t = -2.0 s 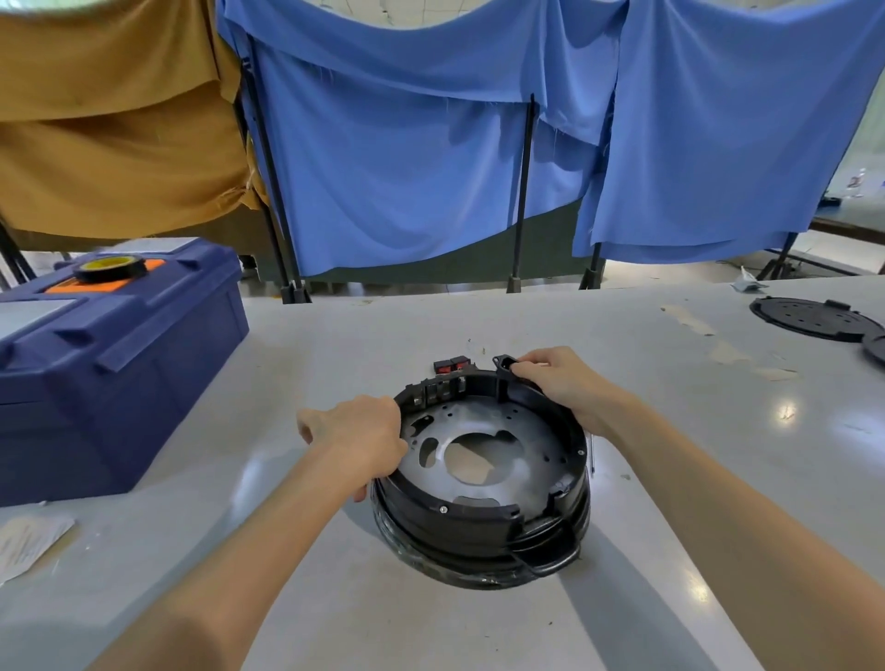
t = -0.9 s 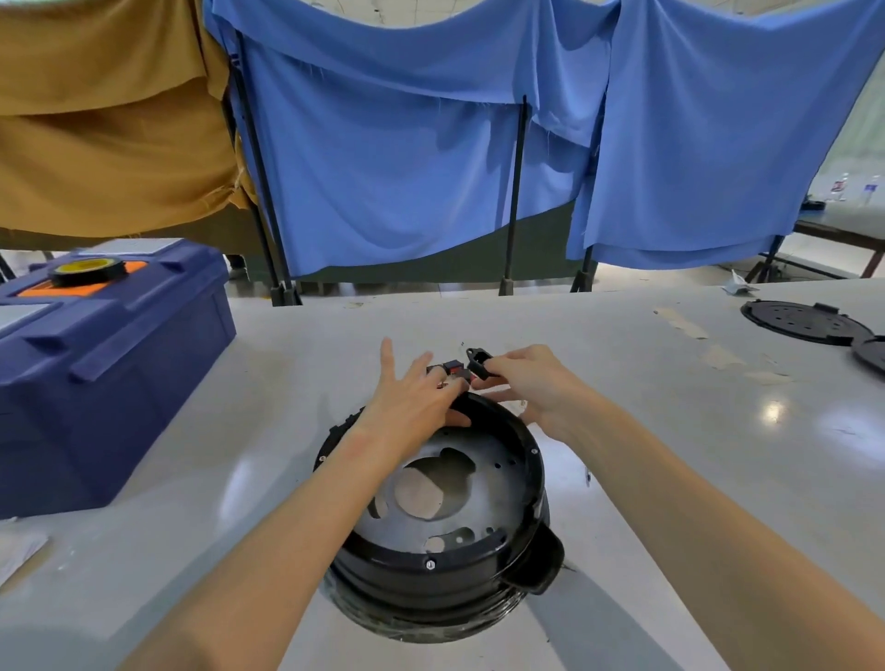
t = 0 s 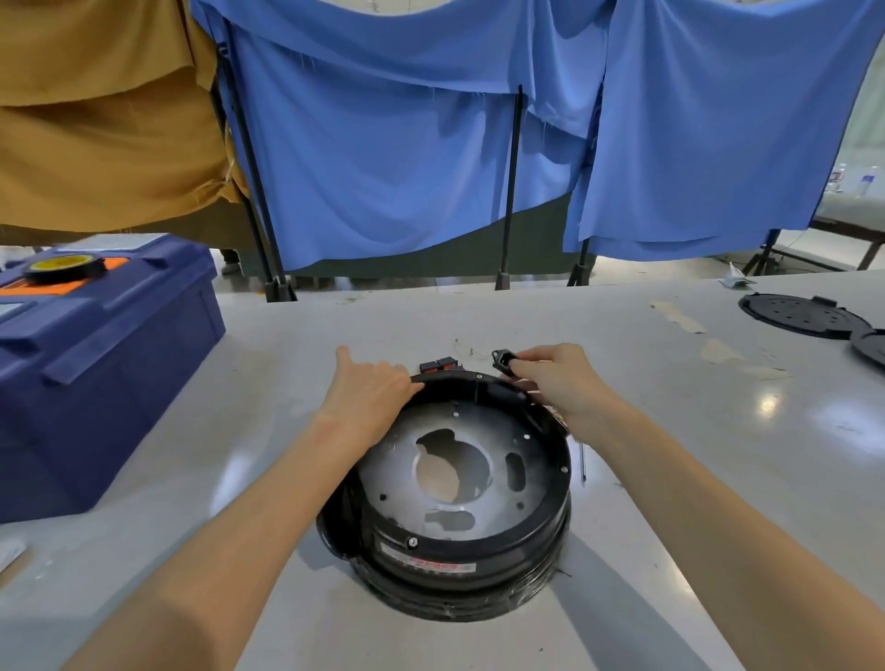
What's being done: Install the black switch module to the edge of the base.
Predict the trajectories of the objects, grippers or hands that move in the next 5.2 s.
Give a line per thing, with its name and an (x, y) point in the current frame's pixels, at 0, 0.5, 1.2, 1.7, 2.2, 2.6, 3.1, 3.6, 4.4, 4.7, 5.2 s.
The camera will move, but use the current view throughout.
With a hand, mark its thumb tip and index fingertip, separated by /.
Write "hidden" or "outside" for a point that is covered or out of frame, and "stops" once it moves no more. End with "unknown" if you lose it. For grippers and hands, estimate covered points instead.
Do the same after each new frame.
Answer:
round black cooker base: (449, 491) (428, 484) stops
black socket module: (505, 362) (523, 388) (514, 394) (518, 397) (517, 399) (518, 400) (518, 401) (521, 397) (520, 398) (518, 396) (513, 401)
left hand: (400, 379)/(386, 387) (397, 375)/(365, 388) (504, 386)/(505, 368) (513, 392)/(514, 383) (507, 392)/(516, 385) (505, 395)/(514, 385) (504, 397)/(515, 386) (518, 381)/(525, 380) (491, 400)/(513, 381) (488, 397)/(514, 380) (496, 390)/(521, 381)
right hand: (512, 368)/(505, 369) (540, 386)/(521, 383) (516, 394)/(511, 381) (516, 393)/(509, 387) (515, 398)/(520, 395) (518, 397)/(524, 394) (521, 392)/(530, 403) (515, 396)/(522, 394) (520, 384)/(526, 399) (516, 383)/(520, 397) (515, 380)/(513, 401)

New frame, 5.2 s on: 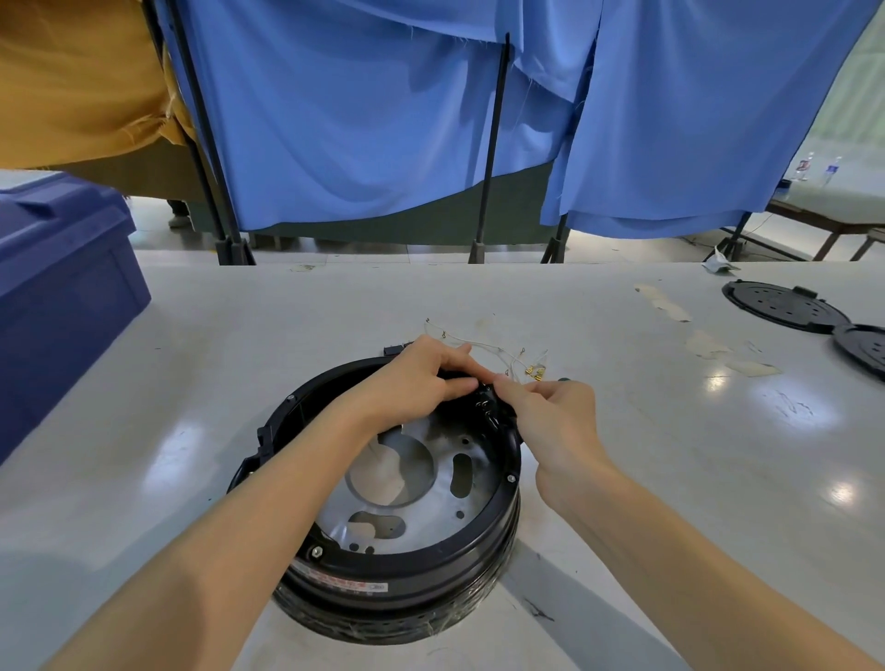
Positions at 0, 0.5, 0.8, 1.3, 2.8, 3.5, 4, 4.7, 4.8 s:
round black cooker base: (390, 494) (389, 495) (390, 494) (389, 495) (391, 496) (392, 496) (445, 501) (444, 484) (451, 488)
black and red switch: hidden hidden hidden hidden hidden hidden (428, 359) (424, 352) (421, 338)
left hand: (473, 389)/(503, 379) (498, 390)/(514, 378) (495, 393)/(514, 380) (497, 406)/(510, 384) (488, 392)/(511, 375) (401, 373)/(420, 346) (396, 355)/(404, 346) (441, 360)/(436, 354) (444, 346)/(438, 342)
right hand: (496, 379)/(494, 404) (494, 376)/(493, 407) (497, 385)/(493, 402) (491, 395)/(493, 405) (488, 397)/(479, 397) (463, 403)/(467, 379) (486, 401)/(497, 381) (456, 373)/(466, 387) (460, 374)/(469, 386)

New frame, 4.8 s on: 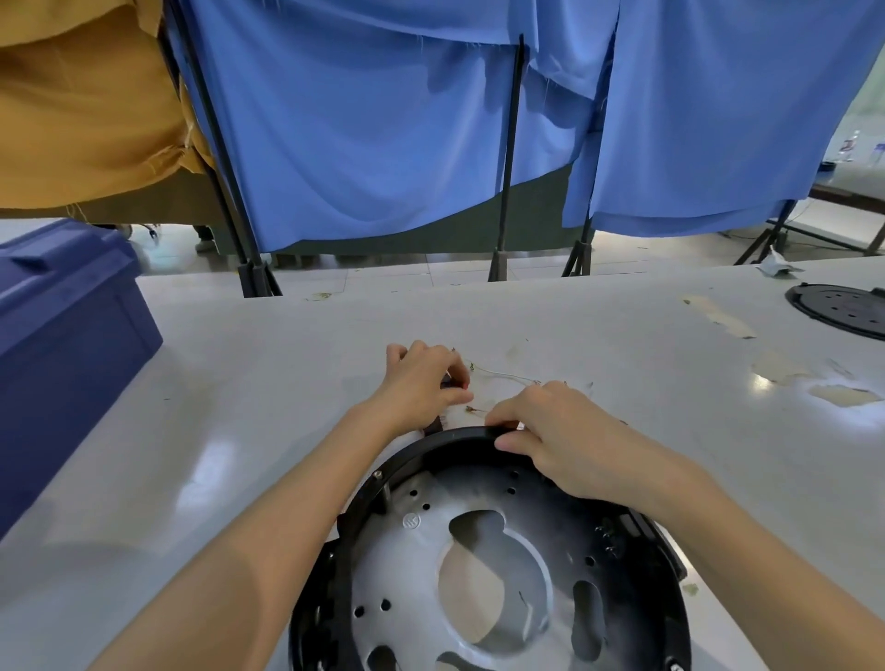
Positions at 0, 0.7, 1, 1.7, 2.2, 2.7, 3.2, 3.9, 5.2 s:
round black cooker base: (495, 576) (543, 630) (542, 653) (536, 656) (539, 662) (538, 662) (538, 663) (537, 661) (548, 653)
black and red switch: (448, 379) (421, 449) (453, 444) (349, 475) (360, 543) (355, 543) (364, 549) (374, 552) (387, 547)
left hand: (476, 387)/(468, 383) (428, 427)/(421, 438) (469, 411)/(460, 425) (335, 466)/(344, 464) (346, 530)/(352, 528) (340, 532)/(349, 529) (354, 541)/(357, 543) (371, 553)/(365, 568) (368, 472)/(372, 465)
right hand: (498, 431)/(509, 444) (501, 472)/(491, 425) (464, 453)/(462, 428) (419, 508)/(411, 439) (399, 545)/(407, 470) (400, 555)/(407, 465) (398, 560)/(404, 463) (369, 570)/(374, 482) (391, 574)/(378, 499)

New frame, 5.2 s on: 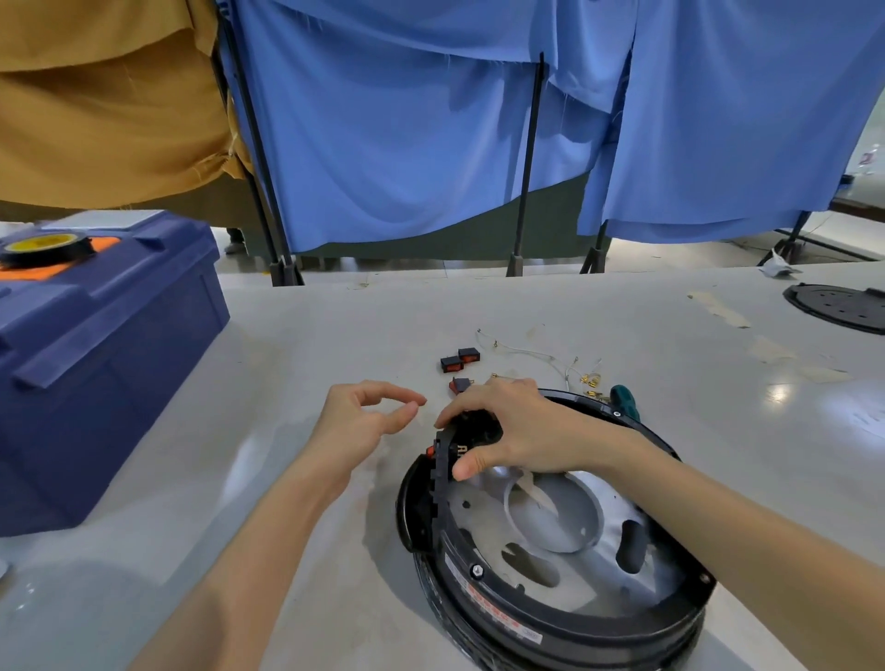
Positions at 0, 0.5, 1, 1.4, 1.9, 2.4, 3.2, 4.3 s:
round black cooker base: (560, 533) (565, 510) (564, 535) stops
black and red switch: (460, 385) (462, 386) (404, 429) (413, 467) (419, 466) (423, 469) (431, 468) (441, 467)
left hand: (420, 405)/(424, 399) (465, 383)/(465, 366) (416, 456)/(424, 415) (418, 478)/(424, 444) (431, 483)/(430, 444) (435, 478)/(423, 459) (432, 479)/(425, 480) (401, 425)/(409, 426)
right hand: (443, 468)/(429, 422) (461, 448)/(451, 407) (448, 470)/(428, 404) (431, 482)/(425, 438) (431, 482)/(423, 437) (429, 493)/(418, 439) (433, 505)/(414, 430) (458, 494)/(428, 435)

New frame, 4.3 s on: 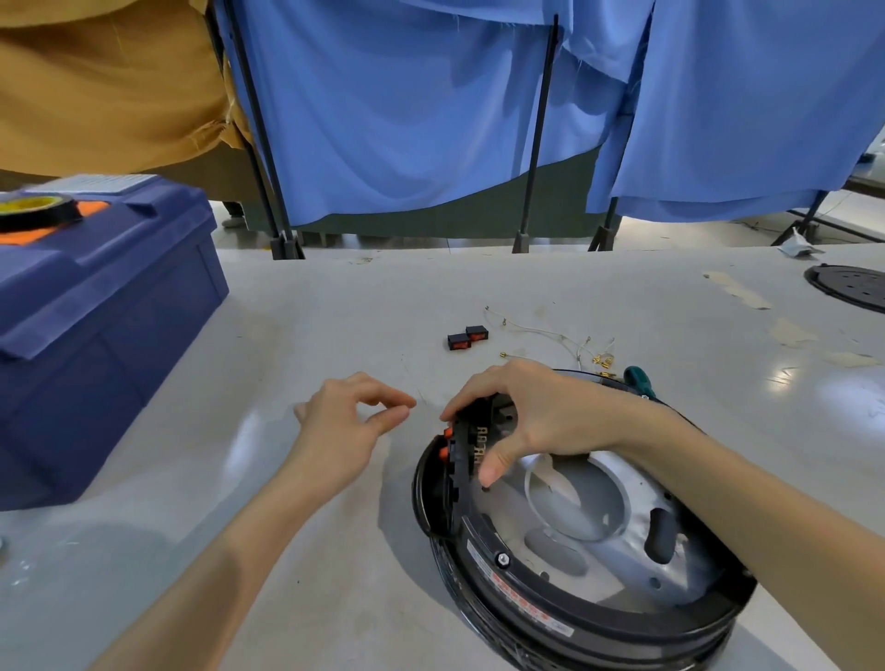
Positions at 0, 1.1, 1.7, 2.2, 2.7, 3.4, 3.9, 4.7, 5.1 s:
black and red switch: (459, 342) (428, 347) (432, 460) (435, 468) (441, 472) (448, 471) (450, 472) (452, 472) (464, 472)
left hand: (408, 404)/(416, 405) (418, 330)/(429, 314) (426, 462)/(430, 449) (436, 477)/(440, 465) (444, 478)/(448, 469) (454, 481)/(440, 475) (456, 479)/(443, 486) (458, 475)/(452, 475) (461, 483)/(459, 487)
right hand: (468, 477)/(437, 415) (468, 450)/(449, 411) (453, 483)/(434, 411) (459, 484)/(429, 406) (457, 485)/(429, 411) (454, 485)/(426, 405) (460, 486)/(426, 403) (475, 478)/(421, 403) (488, 425)/(447, 415)

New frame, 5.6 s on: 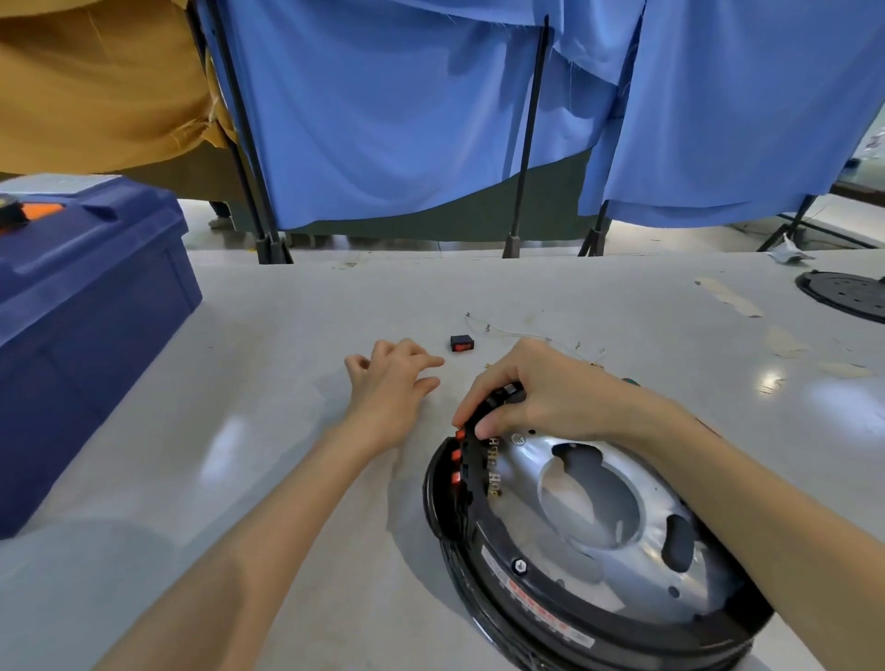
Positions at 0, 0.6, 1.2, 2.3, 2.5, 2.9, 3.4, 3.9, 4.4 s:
round black cooker base: (597, 533) (598, 523) (596, 541) (608, 547) stops
black and red switch: (462, 343) (443, 394) (409, 486) (456, 512) (459, 517) stops
left hand: (436, 368)/(444, 355) (450, 337)/(452, 331) (410, 466)/(421, 458) (461, 515)/(446, 501) (463, 523)/(464, 502) (455, 512)/(461, 512) (449, 518)/(451, 526) (441, 500)/(439, 513) (433, 493)/(444, 516)
right hand: (476, 428)/(457, 422) (473, 430)/(456, 419) (491, 473)/(442, 438) (478, 523)/(432, 439) (483, 521)/(434, 438) (481, 527)/(434, 432) (501, 500)/(430, 431) (496, 555)/(450, 412) (485, 547)/(455, 401)

